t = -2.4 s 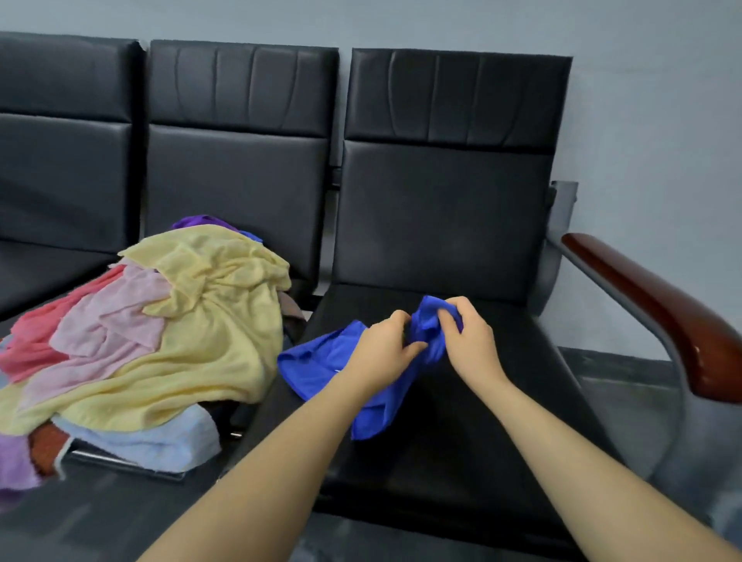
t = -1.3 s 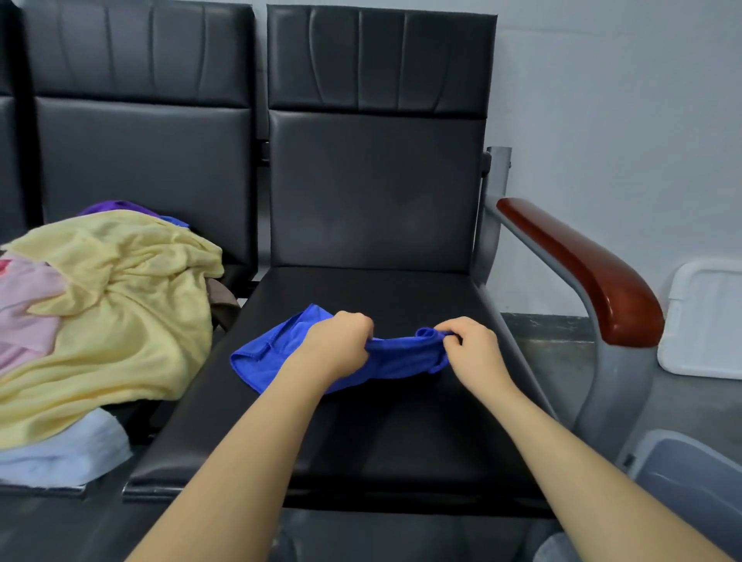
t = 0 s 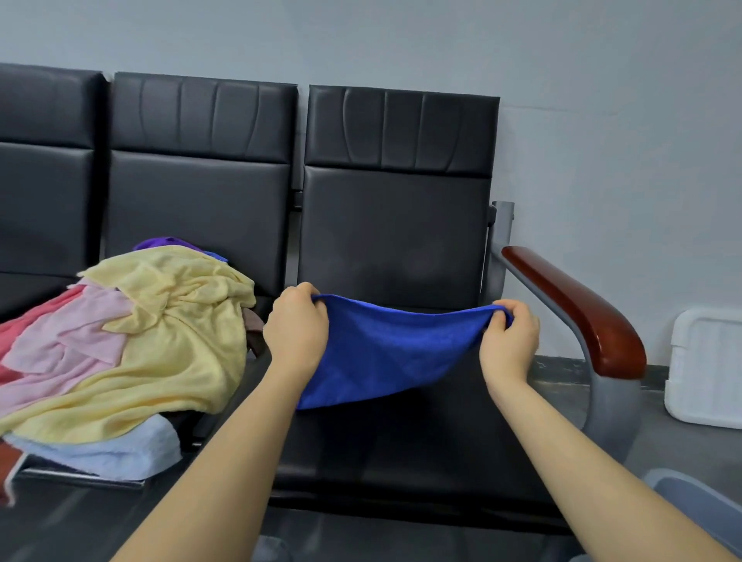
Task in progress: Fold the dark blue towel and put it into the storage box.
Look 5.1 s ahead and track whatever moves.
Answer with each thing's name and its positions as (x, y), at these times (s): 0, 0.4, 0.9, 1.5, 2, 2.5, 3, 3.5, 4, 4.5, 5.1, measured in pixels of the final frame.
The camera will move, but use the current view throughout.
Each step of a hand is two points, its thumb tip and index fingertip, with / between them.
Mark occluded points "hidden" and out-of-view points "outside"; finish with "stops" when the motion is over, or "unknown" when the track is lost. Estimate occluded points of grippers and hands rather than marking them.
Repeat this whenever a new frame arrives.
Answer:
dark blue towel: (388, 350) (386, 304) (409, 269) (409, 377) (403, 393) (395, 392) (385, 389) (376, 405) (426, 410) (415, 400) (408, 400)
left hand: (308, 297)/(315, 295) (326, 240)/(331, 234) (317, 221)/(321, 215) (327, 313)/(322, 324) (325, 346)/(320, 351) (326, 357)/(309, 348) (316, 372)/(307, 369) (346, 332)/(335, 332) (443, 351)/(438, 354) (377, 381)/(360, 376) (368, 386)/(362, 377)
right hand: (507, 315)/(495, 306) (502, 249)/(496, 247) (519, 232)/(511, 224) (502, 320)/(491, 322) (475, 345)/(467, 346) (437, 346)/(444, 331) (397, 387)/(394, 363) (367, 381)/(373, 359) (461, 363)/(457, 384) (437, 386)/(449, 389) (428, 376)/(463, 385)

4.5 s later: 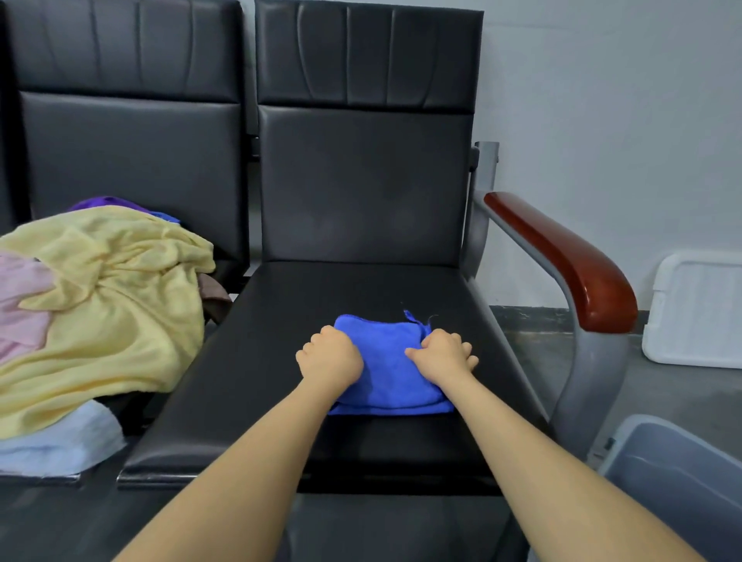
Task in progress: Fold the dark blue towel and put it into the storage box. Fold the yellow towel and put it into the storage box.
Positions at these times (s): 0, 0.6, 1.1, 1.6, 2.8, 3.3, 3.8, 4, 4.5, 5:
dark blue towel: (387, 365) (379, 366) (365, 318) (550, 291) outside outside outside outside outside hidden
left hand: (345, 347)/(328, 342) (336, 352)/(329, 343) (331, 294)/(311, 294) (503, 253)/(470, 239) (627, 536)/(629, 508) outside/(633, 537) (719, 495)/(702, 484) outside (572, 274)/(560, 275) (213, 263)/(215, 270)
right hand: (411, 348)/(425, 351) (401, 339)/(440, 345) (393, 286)/(409, 292) (600, 257)/(616, 256) outside outside outside outside (628, 323)/(611, 314) (280, 273)/(273, 273)

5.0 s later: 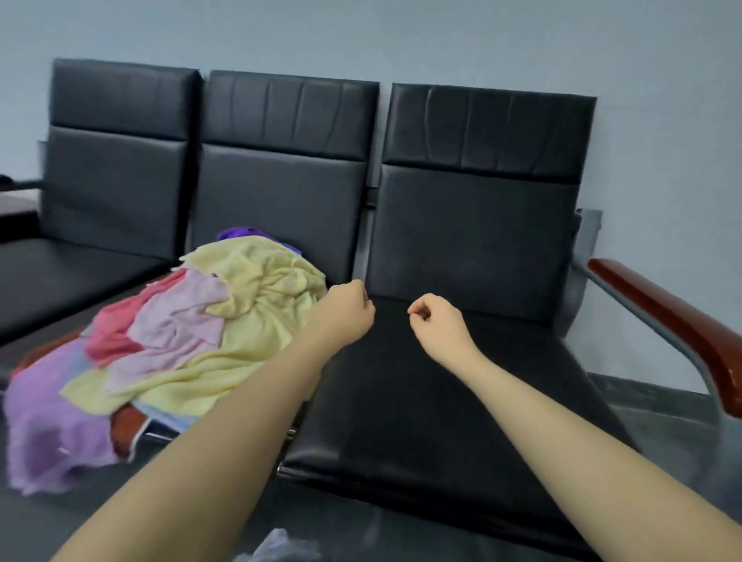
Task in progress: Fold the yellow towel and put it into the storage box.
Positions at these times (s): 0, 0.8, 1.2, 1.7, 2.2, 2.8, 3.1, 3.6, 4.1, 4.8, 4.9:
yellow towel: (255, 319) (272, 334) (288, 325) (301, 329) (390, 331) (439, 393) (429, 392) (435, 390) (451, 391) stops
left hand: (371, 299)/(367, 304) (243, 342)/(247, 328) (277, 291)/(274, 292) (313, 302)/(292, 302) (364, 295)/(368, 289) (441, 361)/(441, 370) (420, 369)/(403, 382) (400, 371)/(409, 356) (429, 368)/(417, 340) (410, 377)/(402, 374) (411, 365)/(407, 364)
right hand: (420, 314)/(413, 312) (283, 325)/(281, 326) (314, 285)/(313, 294) (355, 290)/(345, 297) (464, 288)/(461, 296) (506, 352)/(514, 383) (487, 385)/(506, 379) (508, 361)/(513, 363) (532, 371)/(533, 353) (536, 354)/(538, 373) (541, 358)/(532, 361)

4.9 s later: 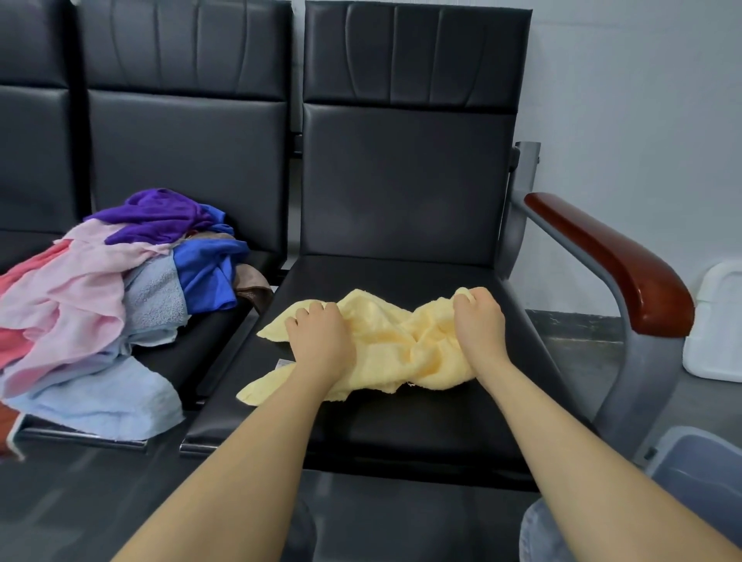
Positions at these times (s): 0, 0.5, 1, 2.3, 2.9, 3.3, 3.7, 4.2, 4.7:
yellow towel: (385, 342) (377, 343) (377, 343) (412, 252) (404, 288) (394, 304) (393, 290) (401, 237) (402, 238)
left hand: (334, 320)/(331, 320) (341, 337)/(301, 333) (312, 310)/(316, 290) (252, 50)/(276, 28) (284, 70)/(299, 56) (285, 137)/(313, 117) (275, 118)/(307, 118) (247, 79)/(240, 21) (241, 91)/(263, 90)
right hand: (463, 298)/(456, 301) (453, 284)/(451, 310) (451, 286)/(441, 302) (553, 65)/(530, 60) (528, 82)/(528, 104) (523, 106)/(537, 126) (529, 123)/(531, 137) (590, 34)/(595, 49) (598, 91)/(585, 71)

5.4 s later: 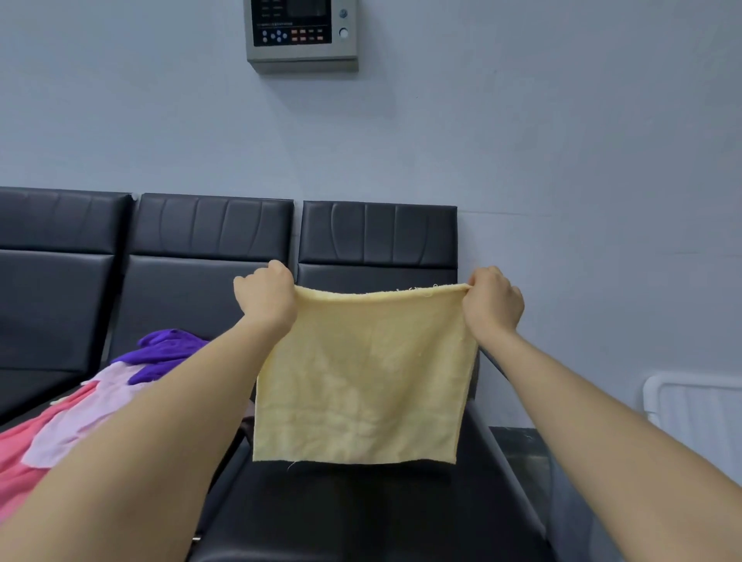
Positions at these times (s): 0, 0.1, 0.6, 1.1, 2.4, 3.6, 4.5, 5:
yellow towel: (362, 377) (361, 379) (375, 388) (372, 350) (368, 445) (381, 469) (408, 476) (395, 476)
left hand: (267, 298)/(276, 286) (267, 308)/(277, 300) (294, 314)/(305, 298) (292, 323)/(300, 310) (290, 399)/(280, 404) (313, 415)/(310, 398) (386, 438)/(385, 432) (363, 462)/(346, 459)
right hand: (494, 292)/(477, 288) (493, 298)/(477, 292) (477, 318)/(470, 306) (461, 322)/(456, 316) (439, 403)/(435, 402) (331, 475)/(337, 449) (432, 435)/(442, 452) (407, 449)/(435, 458)

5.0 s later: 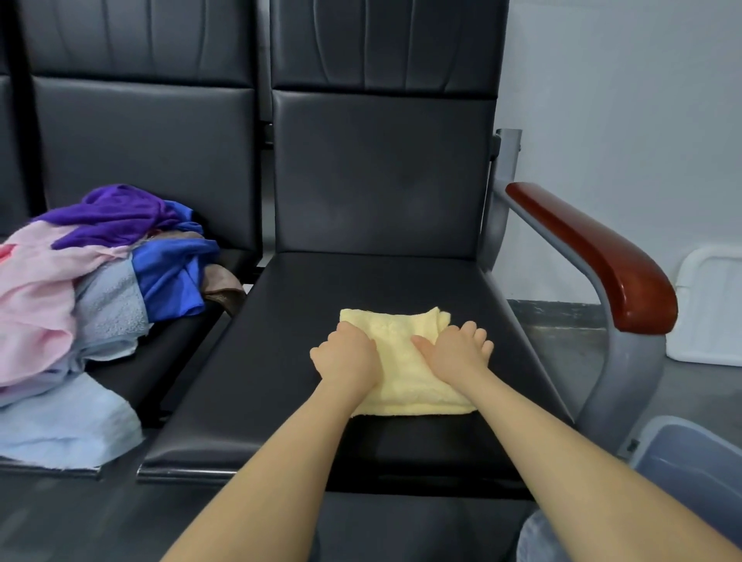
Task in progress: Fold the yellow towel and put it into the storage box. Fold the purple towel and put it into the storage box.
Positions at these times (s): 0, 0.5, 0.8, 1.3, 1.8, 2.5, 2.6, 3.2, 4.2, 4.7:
yellow towel: (400, 362) (386, 334) (477, 297) outside outside outside outside outside hidden hidden
light pink towel: (37, 295) (37, 295) (37, 295) (37, 295) (37, 295) (37, 295) (37, 295) (37, 295) (37, 295) outside
left hand: (361, 342)/(341, 338) (348, 311)/(337, 291) (434, 255)/(424, 249) outside outside outside outside outside (250, 265)/(248, 278) (60, 311)/(40, 296)
right hand: (416, 329)/(448, 338) (414, 285)/(433, 282) (515, 247)/(535, 247) outside outside outside outside outside (302, 279)/(291, 281) (127, 289)/(116, 281)

